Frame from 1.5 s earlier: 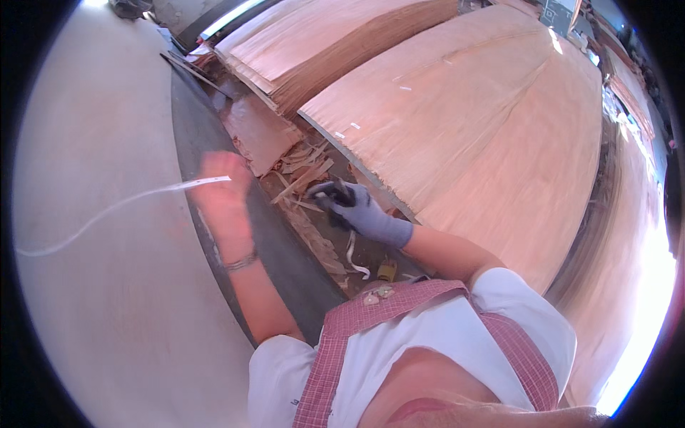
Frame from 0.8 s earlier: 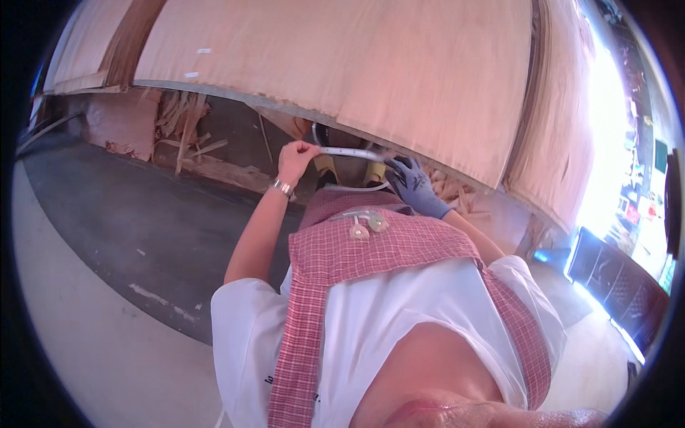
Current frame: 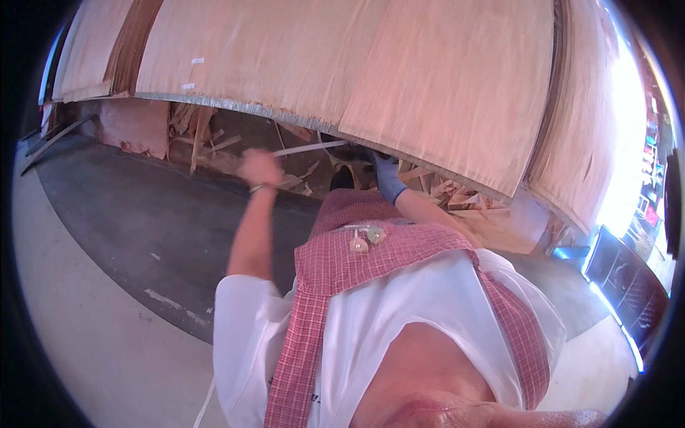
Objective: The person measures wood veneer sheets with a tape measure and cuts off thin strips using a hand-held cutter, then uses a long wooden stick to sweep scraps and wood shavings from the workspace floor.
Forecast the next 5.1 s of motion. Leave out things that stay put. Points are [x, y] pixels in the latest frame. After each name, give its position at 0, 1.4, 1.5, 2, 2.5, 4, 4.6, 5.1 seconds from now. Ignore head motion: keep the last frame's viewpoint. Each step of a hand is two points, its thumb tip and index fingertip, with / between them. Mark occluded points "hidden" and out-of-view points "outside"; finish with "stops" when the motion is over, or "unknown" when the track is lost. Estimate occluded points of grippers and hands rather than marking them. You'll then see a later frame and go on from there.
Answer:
utility knife: hidden [422, 137] [409, 129] [395, 111] [393, 50] [392, 3] outside outside
white paper tape strip: [312, 148] [413, 161] [421, 163] [381, 123] [431, 118] [434, 42] [434, 31] outside
left hand: [270, 161]/[264, 161] [403, 150]/[396, 144] [361, 124]/[349, 115] [367, 127]/[355, 114] [379, 65]/[373, 45] [379, 23]/[359, 7] [386, 18]/[374, 1] outside
right hand: [366, 153]/[377, 145] [417, 154]/[403, 144] [403, 138]/[394, 137] [388, 122]/[391, 127] [390, 58]/[398, 56] [399, 21]/[400, 5] [399, 5]/[399, 7] outside

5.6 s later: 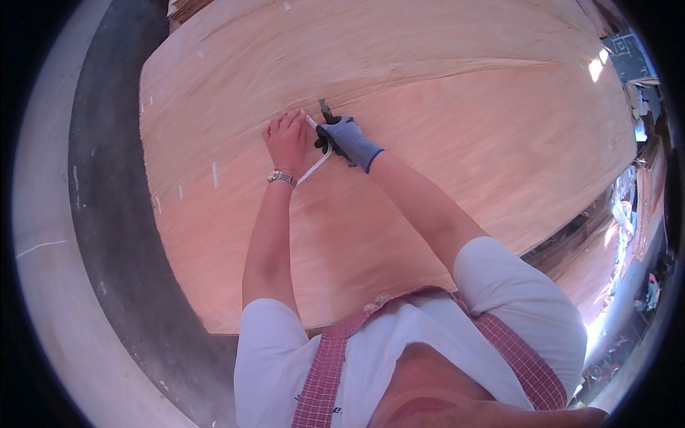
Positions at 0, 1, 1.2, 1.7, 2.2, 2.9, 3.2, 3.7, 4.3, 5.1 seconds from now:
utility knife: [329, 116] [386, 95] [453, 81] [494, 70] [504, 66] [542, 79] [567, 72] [557, 77] [561, 63] [528, 64]
white paper tape strip: [323, 159] [385, 139] [431, 113] [464, 98] [486, 104] [512, 73] [539, 64] [527, 72] [529, 68] [530, 63]
left hand: [303, 127]/[303, 115] [308, 133]/[312, 119] [373, 107]/[378, 88] [433, 98]/[432, 81] [496, 80]/[498, 71] [489, 79]/[489, 70] [530, 83]/[532, 63] [539, 73]/[540, 60] [562, 77]/[561, 62] [523, 78]/[526, 62]
right hand: [317, 127]/[319, 134] [395, 102]/[398, 98] [441, 91]/[444, 98] [490, 75]/[489, 82] [505, 75]/[505, 80] [545, 85]/[544, 83] [561, 72]/[558, 75] [551, 76]/[549, 81] [558, 66]/[561, 71] [523, 69]/[522, 74]

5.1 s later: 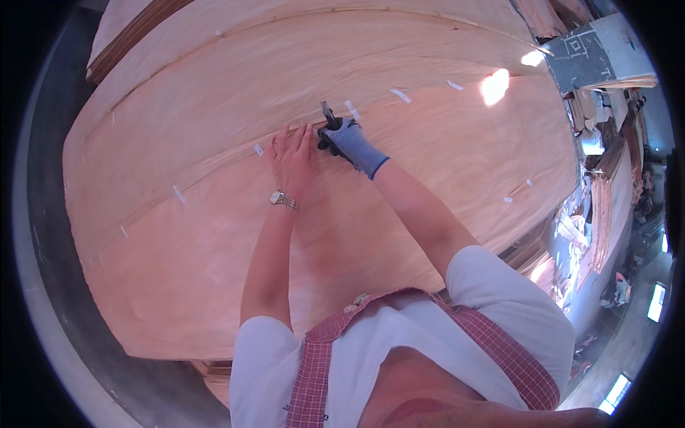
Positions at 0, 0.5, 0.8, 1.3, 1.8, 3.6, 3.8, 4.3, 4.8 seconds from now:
utility knife: [331, 119] [309, 117] [498, 91] [485, 65] [520, 114] hidden hidden hidden outside
large wood veneer sheet: [300, 155] [300, 155] [300, 155] [300, 155] [300, 155] [438, 72] [413, 68] [417, 58] [444, 21]
long bamboo stick: [257, 22] [257, 22] [257, 22] [257, 22] [257, 22] [522, 56] [517, 42] hidden hidden
left hand: [306, 148]/[309, 125] [315, 147]/[313, 131] [337, 164]/[327, 142] [383, 194]/[368, 175] [500, 168]/[495, 150] [545, 110]/[544, 113] [495, 37]/[490, 41] outside [524, 5]/[518, 5]
right hand: [318, 129]/[320, 136] [330, 122]/[330, 115] [481, 84]/[481, 86] [480, 72]/[487, 69] [520, 117]/[520, 112] [533, 52]/[526, 46] [524, 42]/[516, 38] [516, 20]/[507, 11] outside

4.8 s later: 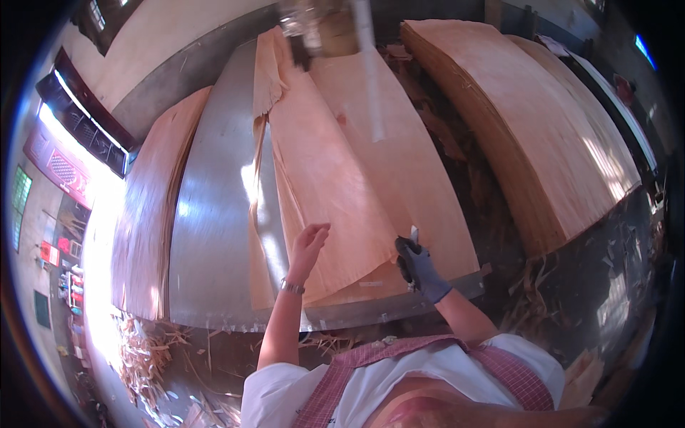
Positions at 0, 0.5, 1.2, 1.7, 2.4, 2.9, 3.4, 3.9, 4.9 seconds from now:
utility knife: [413, 244] [569, 215] [622, 168] [628, 167] [618, 178] [617, 191] [617, 194] [616, 200] [616, 204]
large wood veneer sheet: [337, 182] [424, 162] [507, 128] [540, 129] [539, 137] [536, 151] [545, 196] [545, 205] [547, 215]
left hand: [325, 230]/[329, 227] [493, 265]/[492, 273] [497, 197]/[496, 199] [556, 178]/[551, 178] [566, 198]/[564, 200] [555, 222]/[549, 227] [557, 231]/[554, 235] [554, 241]/[556, 243] [555, 240]/[557, 245]
right hand: [400, 242]/[402, 251] [564, 211]/[564, 221] [618, 165]/[617, 169] [626, 164]/[624, 165] [617, 178]/[616, 178] [616, 190]/[616, 186] [615, 194]/[616, 188] [614, 198]/[614, 194] [615, 201]/[615, 200]

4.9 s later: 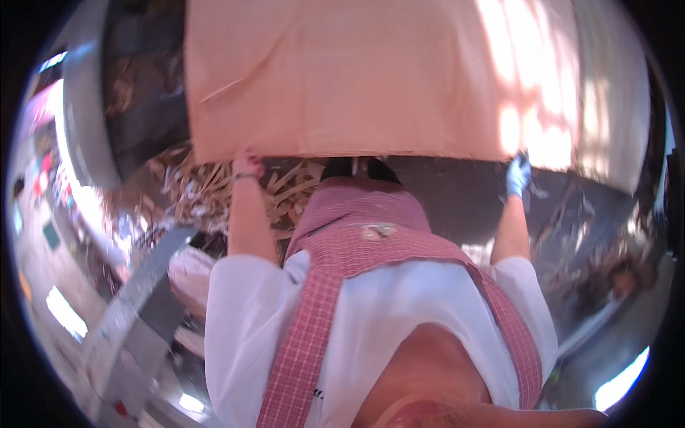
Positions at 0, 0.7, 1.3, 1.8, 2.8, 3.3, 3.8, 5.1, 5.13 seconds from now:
utility knife: [522, 159] [517, 157] hidden hidden hidden hidden hidden outside outside
large wood veneer sheet: [375, 75] [357, 38] outside stops
long bamboo stick: hidden hidden [525, 181] [538, 10] outside outside outside hidden hidden
left hand: [245, 144]/[251, 150] [217, 154]/[223, 154] [307, 135]/[288, 109] [309, 132]/[295, 106] [315, 134]/[306, 110] [316, 137]/[310, 110] [309, 132]/[299, 112] [315, 132]/[305, 107] [315, 132]/[304, 106]
right hand: [520, 151]/[527, 149] [515, 150]/[522, 148] [512, 203]/[513, 209] [517, 158]/[514, 165] [417, 42]/[415, 63] [423, 132]/[417, 144] [422, 117]/[412, 132] outside outside

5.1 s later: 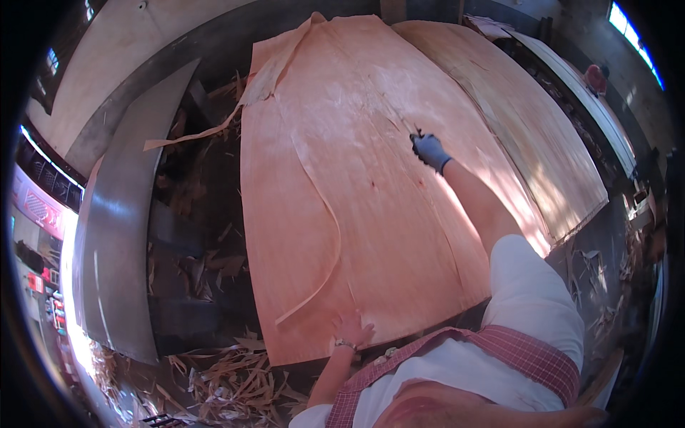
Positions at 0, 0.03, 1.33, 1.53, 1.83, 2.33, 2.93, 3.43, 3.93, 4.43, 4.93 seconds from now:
utility knife: [417, 136] [423, 128] [405, 151] [400, 164] [434, 205] [465, 276] [476, 282] [461, 237] [431, 255] [244, 323] [140, 341]
long bamboo stick: [369, 83] [373, 79] [353, 101] [317, 103] [340, 114] [328, 196] [417, 164] [420, 133] [390, 160] [156, 245] [101, 307]
wide torn veneer scrap: [262, 83] [262, 83] [270, 77] [279, 68] [267, 77] [231, 150] [231, 150] [231, 150] [231, 150] [231, 150] hidden
thin curved veneer strip: [326, 205] [326, 205] [326, 205] [326, 205] [326, 205] [326, 205] [241, 204] [181, 244] hidden hidden hidden
right hand: [411, 134]/[416, 151] [411, 129]/[417, 145] [400, 148]/[407, 154] [396, 164]/[404, 168] [429, 204]/[434, 206] [461, 279]/[468, 277] [474, 279]/[476, 286] [455, 231]/[458, 244] [424, 252]/[425, 266] [226, 308]/[235, 317] [128, 331]/[136, 337]

